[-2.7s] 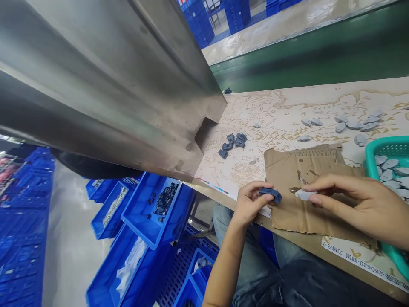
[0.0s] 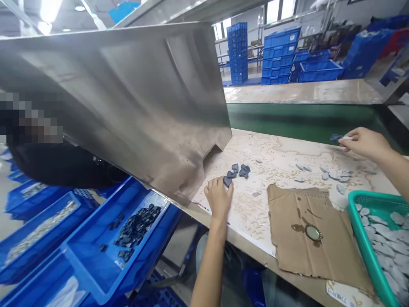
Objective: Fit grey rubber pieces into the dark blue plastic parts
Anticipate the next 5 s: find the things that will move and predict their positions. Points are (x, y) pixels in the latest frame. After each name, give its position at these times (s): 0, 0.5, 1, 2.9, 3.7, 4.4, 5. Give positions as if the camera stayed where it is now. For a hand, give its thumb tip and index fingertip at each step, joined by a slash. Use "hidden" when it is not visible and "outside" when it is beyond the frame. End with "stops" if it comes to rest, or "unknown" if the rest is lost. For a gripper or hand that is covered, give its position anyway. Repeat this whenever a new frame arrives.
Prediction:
dark blue plastic part: (227, 181) (218, 179) (222, 186) hidden hidden hidden hidden
dark blue plastic part: (231, 175) (231, 175) (231, 175) (231, 175) (235, 178) (262, 213) (289, 234)
grey rubber piece: hidden hidden hidden (312, 227) (323, 227) (315, 228) (314, 230)
left hand: (230, 183)/(226, 178) (218, 183)/(216, 172) (226, 187)/(223, 179) outside (237, 182)/(234, 179) (269, 215)/(266, 203) (293, 239)/(288, 224)
right hand: (338, 136)/(342, 142) (387, 118)/(396, 121) (373, 221)/(368, 220) (314, 232)/(303, 227) (323, 227)/(322, 231) (313, 227)/(317, 233) (318, 230)/(314, 235)

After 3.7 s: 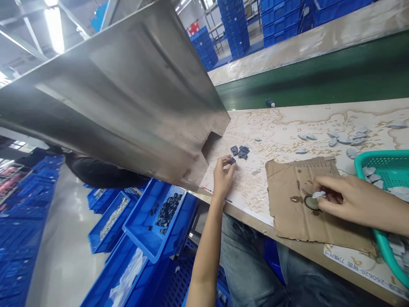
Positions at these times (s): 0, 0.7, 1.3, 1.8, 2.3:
dark blue plastic part: (232, 160) (256, 188) (277, 205) (292, 210) (291, 211)
grey rubber piece: (318, 195) (312, 197) (309, 199) (305, 203) (300, 207)
left hand: (234, 164)/(231, 162) (261, 189)/(261, 179) (282, 209)/(278, 196) (301, 218)/(295, 203) (300, 216)/(295, 202)
right hand: (317, 195)/(319, 200) (306, 197)/(317, 202) (308, 198)/(312, 204) unknown

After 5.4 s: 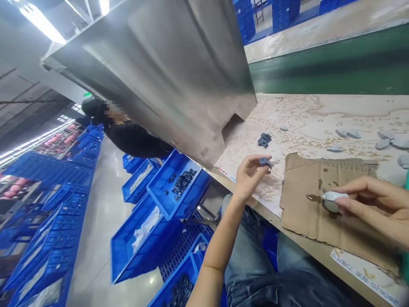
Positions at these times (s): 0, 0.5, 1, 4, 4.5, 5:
dark blue plastic part: (265, 162) (309, 206) (311, 207) (285, 97) stops
grey rubber piece: hidden (332, 208) (329, 211) (289, 101) stops
dark blue plastic part: (263, 142) (263, 142) (263, 142) (236, 171) (246, 170) (253, 172)
left hand: (268, 165)/(264, 159) (308, 208)/(323, 197) (308, 210)/(323, 203) (238, 167)/(240, 168) (251, 175)/(249, 164) (261, 177)/(260, 168)

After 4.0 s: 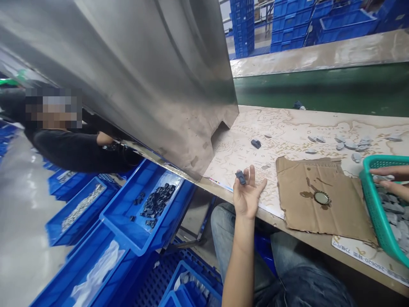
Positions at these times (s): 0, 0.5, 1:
dark blue plastic part: (241, 177) (255, 175) (262, 176)
left hand: (235, 173)/(240, 174) (257, 179)/(247, 169) (268, 181)/(258, 172)

